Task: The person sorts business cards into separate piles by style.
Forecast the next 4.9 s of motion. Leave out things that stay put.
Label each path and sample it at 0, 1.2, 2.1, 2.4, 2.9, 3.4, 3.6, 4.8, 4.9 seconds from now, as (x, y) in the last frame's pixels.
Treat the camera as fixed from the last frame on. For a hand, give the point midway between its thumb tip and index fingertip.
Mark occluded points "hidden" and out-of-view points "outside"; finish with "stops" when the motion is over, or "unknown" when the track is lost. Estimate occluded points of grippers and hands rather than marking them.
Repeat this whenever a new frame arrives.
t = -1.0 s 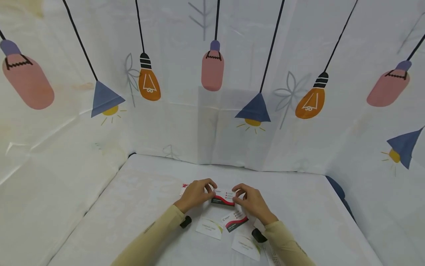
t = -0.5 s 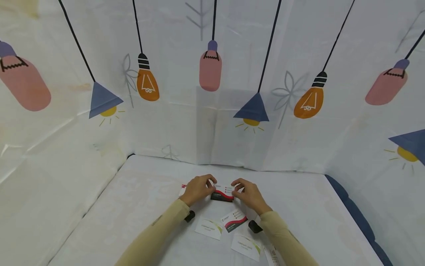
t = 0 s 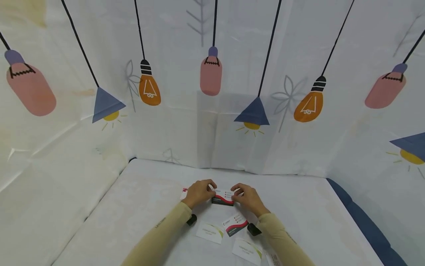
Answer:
left hand: (215, 193) (216, 196) (216, 195) (218, 200) (225, 215) (229, 226) stops
right hand: (232, 196) (233, 200) (231, 203) (233, 205) (237, 211) (240, 218) stops

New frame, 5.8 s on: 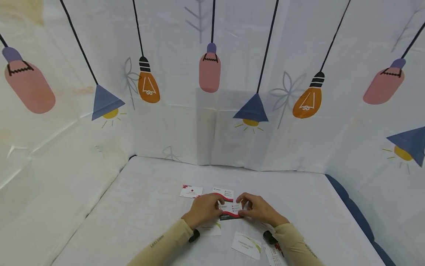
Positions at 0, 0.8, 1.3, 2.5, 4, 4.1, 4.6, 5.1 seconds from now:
red and black wave business card: (230, 210) (227, 209) (224, 200) (223, 194) stops
left hand: (223, 211) (221, 208) (218, 199) (217, 190) (215, 190) (215, 191) (230, 199) (247, 213)
right hand: (239, 211) (236, 210) (234, 203) (232, 195) (235, 195) (237, 196) (248, 206) (263, 220)

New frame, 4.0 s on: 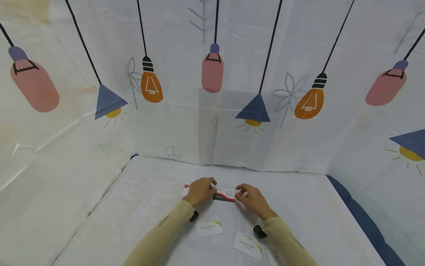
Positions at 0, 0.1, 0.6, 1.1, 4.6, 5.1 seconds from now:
white business card with red floral corners: (274, 257) (274, 257) (274, 257) (274, 257) (282, 254) (281, 252)
left hand: (216, 190) (217, 190) (232, 199) (249, 213) (277, 245) (277, 242)
right hand: (237, 195) (239, 196) (249, 206) (264, 220) (290, 265) (291, 262)

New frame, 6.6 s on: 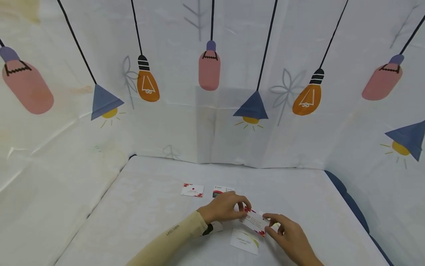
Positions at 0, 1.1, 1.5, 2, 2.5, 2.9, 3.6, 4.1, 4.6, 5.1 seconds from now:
white business card with red floral corners: (256, 222) (226, 207) (214, 202) (201, 194) (196, 186) (193, 185) (194, 187) stops
left hand: (250, 215) (219, 201) (205, 197) (193, 190) (189, 182) (186, 181) (186, 185) stops
right hand: (267, 226) (235, 208) (221, 202) (208, 194) (203, 185) (200, 184) (199, 188) (201, 190) stops

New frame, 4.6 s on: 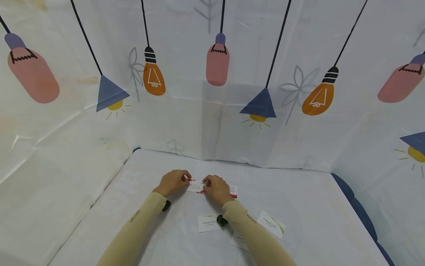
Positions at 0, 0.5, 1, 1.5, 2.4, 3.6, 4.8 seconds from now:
white business card with green-yellow curve: (210, 222) (210, 222) (210, 222) (210, 222) (210, 222) (211, 221) (218, 212)
left hand: (188, 182) (188, 183) (192, 190) (195, 203) (199, 226) (201, 223) (210, 211)
right hand: (204, 187) (203, 189) (206, 197) (210, 209) (219, 223) (220, 222) (227, 212)

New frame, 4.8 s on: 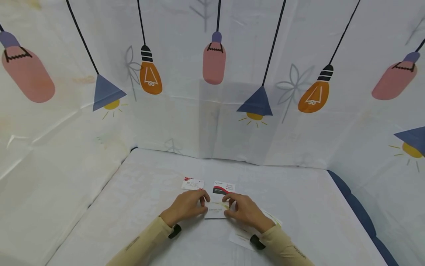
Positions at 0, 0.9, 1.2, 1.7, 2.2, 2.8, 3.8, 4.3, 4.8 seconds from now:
white business card with green-yellow curve: (216, 210) (230, 198) (237, 197) (247, 195) (252, 194) (258, 195) stops
left hand: (208, 209) (223, 196) (230, 194) (240, 192) (245, 191) (250, 191) (250, 192) (252, 193) (256, 196)
right hand: (225, 210) (239, 199) (246, 198) (256, 195) (261, 194) (267, 195) (267, 197) (268, 196) (269, 200)

